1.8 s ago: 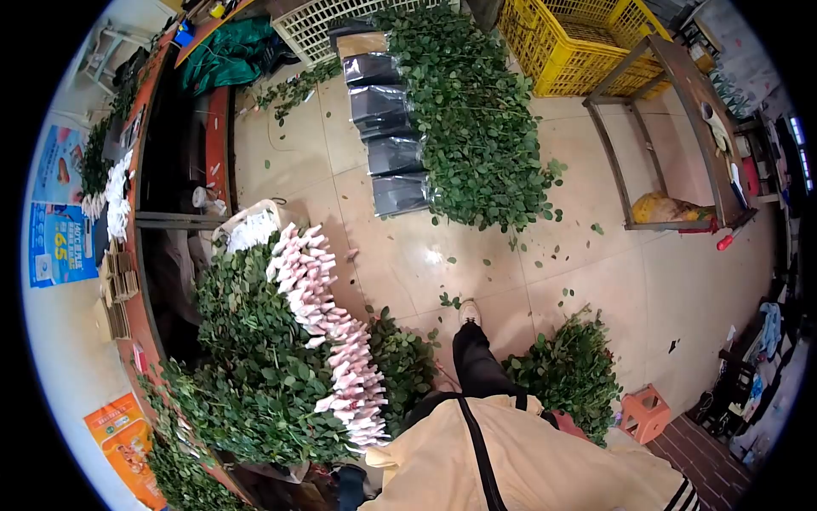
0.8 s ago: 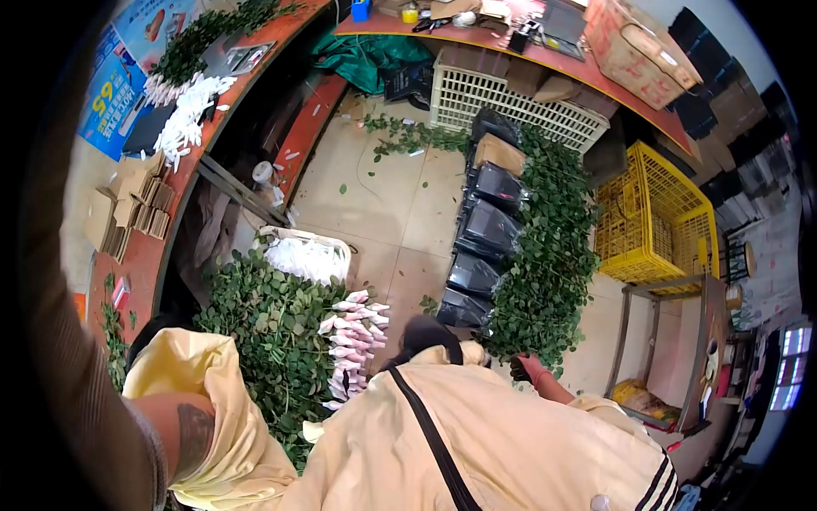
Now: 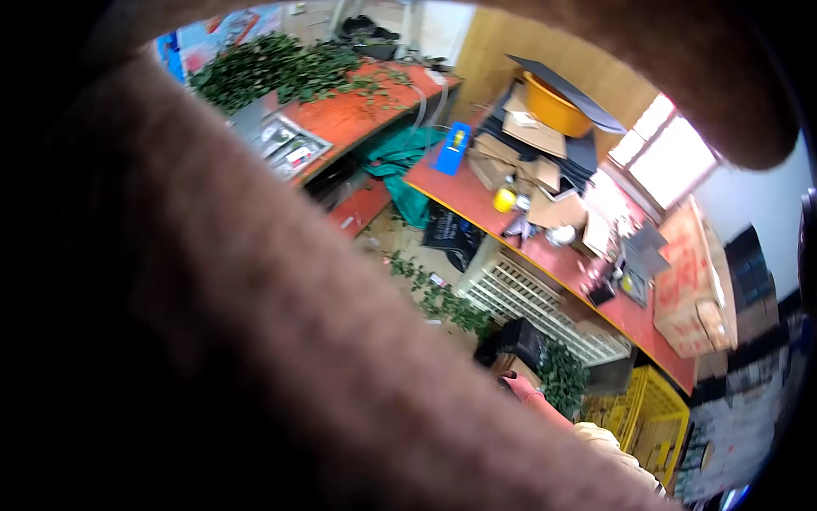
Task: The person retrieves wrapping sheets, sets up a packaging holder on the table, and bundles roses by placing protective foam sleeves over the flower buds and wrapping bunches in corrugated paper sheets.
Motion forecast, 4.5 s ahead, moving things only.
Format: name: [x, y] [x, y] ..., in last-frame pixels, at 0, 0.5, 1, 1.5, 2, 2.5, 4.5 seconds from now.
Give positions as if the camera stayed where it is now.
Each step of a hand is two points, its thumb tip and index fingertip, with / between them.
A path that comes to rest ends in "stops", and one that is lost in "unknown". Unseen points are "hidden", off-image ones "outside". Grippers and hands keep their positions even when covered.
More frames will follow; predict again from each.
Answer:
dark gray wrapping sheet: [155, 155] [155, 155] [155, 155] [155, 155] [155, 155] [141, 134] hidden
left hand: [377, 418]/[400, 326] [213, 65]/[220, 68] [266, 162]/[259, 157] [202, 132]/[193, 127] [189, 149]/[178, 146] [138, 134]/[140, 133] [392, 58]/[392, 62]
right hand: [500, 377]/[497, 378] [400, 272]/[401, 273] [308, 115]/[302, 107] [287, 78]/[280, 78] [293, 74]/[288, 77] [295, 72]/[291, 73] [595, 113]/[595, 103]

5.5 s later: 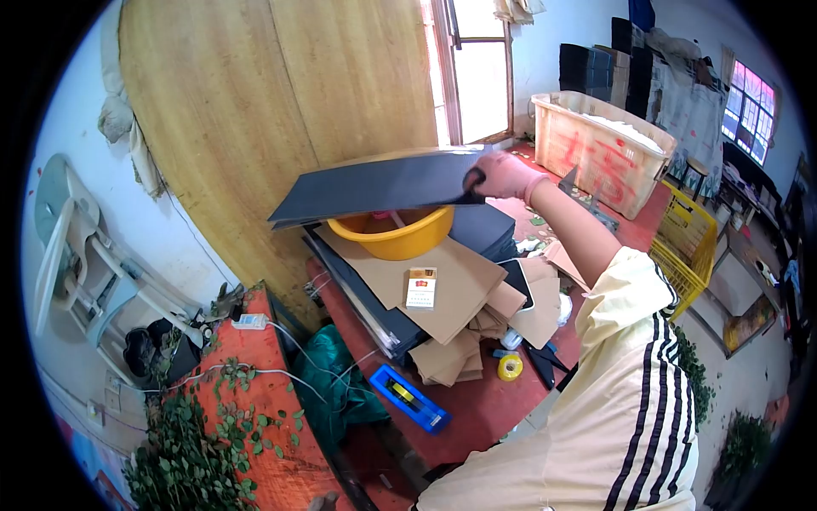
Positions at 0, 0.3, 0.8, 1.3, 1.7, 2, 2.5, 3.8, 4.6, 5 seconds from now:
black corrugated sheet with clear film: [379, 184] [347, 187] [266, 459] outside outside outside outside outside outside outside
left hand: outside/[317, 498] [287, 425]/[321, 385] [260, 476]/[232, 444] outside outside outside outside outside outside unknown
right hand: [480, 178]/[471, 170] [435, 251]/[425, 235] [389, 446]/[346, 430] [243, 484]/[194, 464] outside outside outside/[217, 506] unknown

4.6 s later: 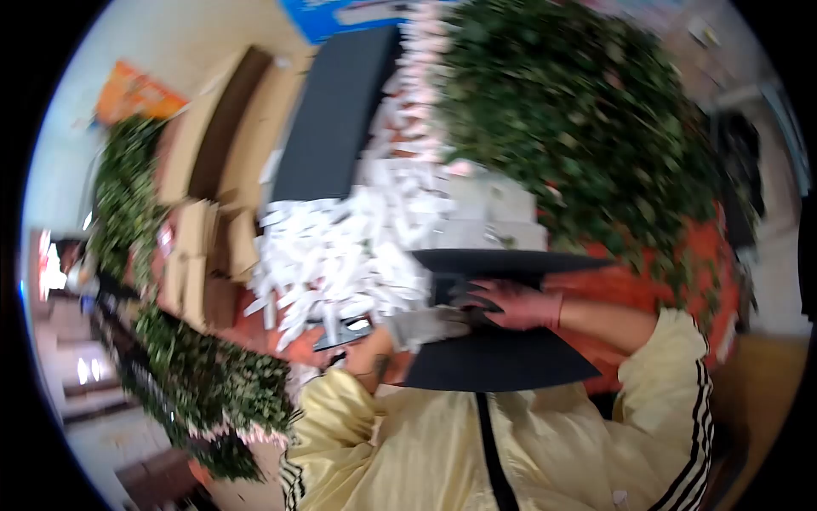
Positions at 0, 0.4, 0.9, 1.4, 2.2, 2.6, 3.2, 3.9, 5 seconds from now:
black corrugated sheet with clear film: [492, 332] [507, 318] [508, 310] [477, 367] [495, 332] [495, 328] [489, 339] stops
small brown cardboard piece: [241, 243] [241, 243] [235, 232] [515, 327] [485, 306] [486, 307] [470, 314] stops
left hand: [448, 343]/[461, 335] [247, 245]/[231, 247] [242, 247]/[211, 248] [331, 419]/[357, 317] [433, 368]/[445, 336] [440, 368]/[449, 340] [438, 371]/[448, 354] [439, 337]/[443, 319] [453, 337]/[462, 305]
right hand: [487, 320]/[471, 301] [484, 317]/[472, 296] [482, 319]/[464, 293] [542, 364]/[525, 285] [498, 303]/[493, 307] [500, 307]/[491, 302] [488, 307]/[490, 298] [484, 305]/[495, 313] [480, 303]/[491, 313]

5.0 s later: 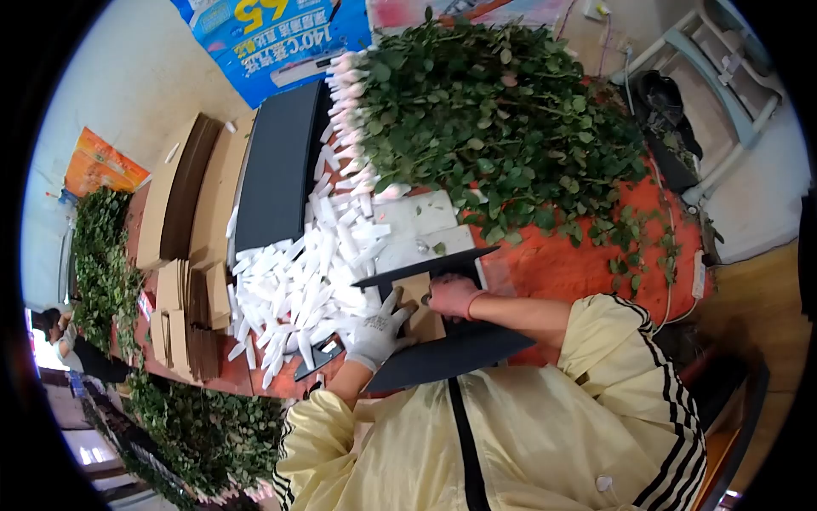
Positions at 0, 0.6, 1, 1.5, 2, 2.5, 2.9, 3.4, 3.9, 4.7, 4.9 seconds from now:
bunch of pink roses: hidden [448, 185] [462, 137] [461, 150] [473, 160] [450, 151] [461, 169] [472, 176] [508, 126] [761, 94] hidden
left hand: [412, 336]/[413, 305] [370, 328]/[382, 315] [310, 194]/[320, 187] [377, 151]/[374, 138] [363, 113]/[365, 110] [370, 90]/[372, 87] [386, 107]/[375, 99] [364, 153]/[378, 152] [384, 133]/[400, 140] [274, 269]/[296, 248] [246, 265]/[266, 242]
right hand: [429, 300]/[441, 308] [427, 175]/[417, 160] [440, 121]/[435, 114] [450, 155]/[437, 130] [450, 167]/[436, 141] [448, 158]/[430, 130] [475, 186]/[453, 154] [483, 193]/[463, 170] [510, 125]/[502, 105] unknown

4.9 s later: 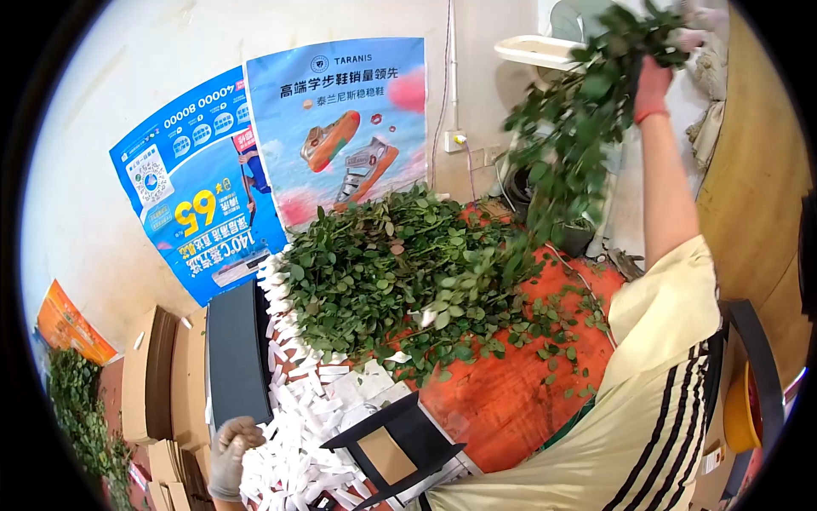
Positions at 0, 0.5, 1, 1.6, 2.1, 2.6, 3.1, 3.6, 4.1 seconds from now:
bunch of pink roses: [587, 115] [509, 83] [337, 150] [513, 121] [581, 30] [436, 412] [423, 429] [425, 424] [432, 424]
single leafy rose stem: hidden hidden [295, 187] [152, 261] [360, 312] [338, 371] stops
left hand: [240, 436]/[249, 421] [271, 317]/[259, 282] [314, 193]/[314, 178] [194, 269]/[187, 268] [348, 309]/[347, 293] [255, 408]/[255, 394] [367, 471]/[361, 457] [374, 459]/[368, 446] [381, 462]/[375, 447]
right hand: [644, 51]/[648, 46] outside [314, 109]/[313, 79] [572, 53]/[562, 47] [646, 84]/[646, 71] [429, 393]/[425, 390] [431, 457]/[406, 445] [432, 452]/[412, 441] [419, 463]/[405, 460]

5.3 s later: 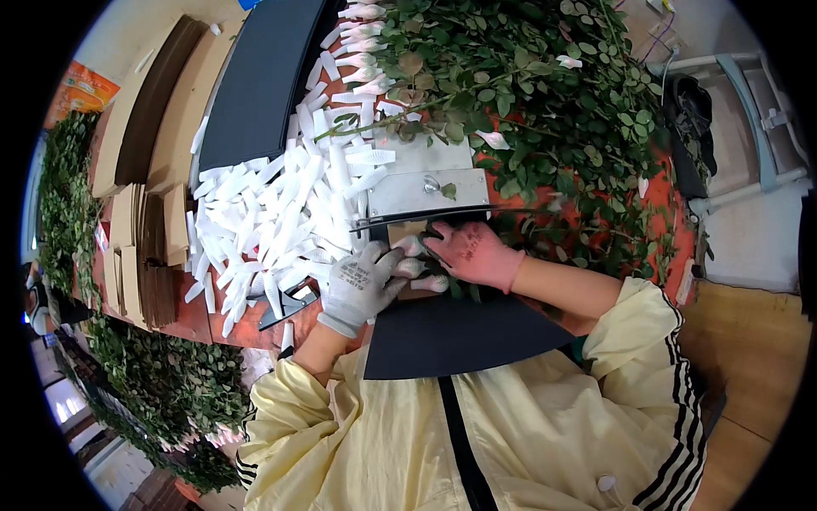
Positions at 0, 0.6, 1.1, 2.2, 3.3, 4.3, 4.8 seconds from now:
bunch of pink roses: [498, 249] [495, 250] [498, 250] [492, 248] [484, 245] [476, 255] [498, 244]
peach rose with bare bud: hidden [427, 298] [421, 289] [416, 290] [411, 271] [551, 256] [421, 287]
left hand: [394, 284]/[397, 258] [405, 268]/[411, 248] [409, 283]/[410, 267] [401, 281]/[403, 277] [357, 298]/[365, 283] [415, 269]/[415, 259] [386, 263]/[390, 247]
right hand: [442, 262]/[434, 246] [469, 298]/[446, 276] [441, 293]/[437, 277] [444, 293]/[446, 282] [439, 274]/[439, 259] [579, 268]/[557, 237] [453, 278]/[442, 274]

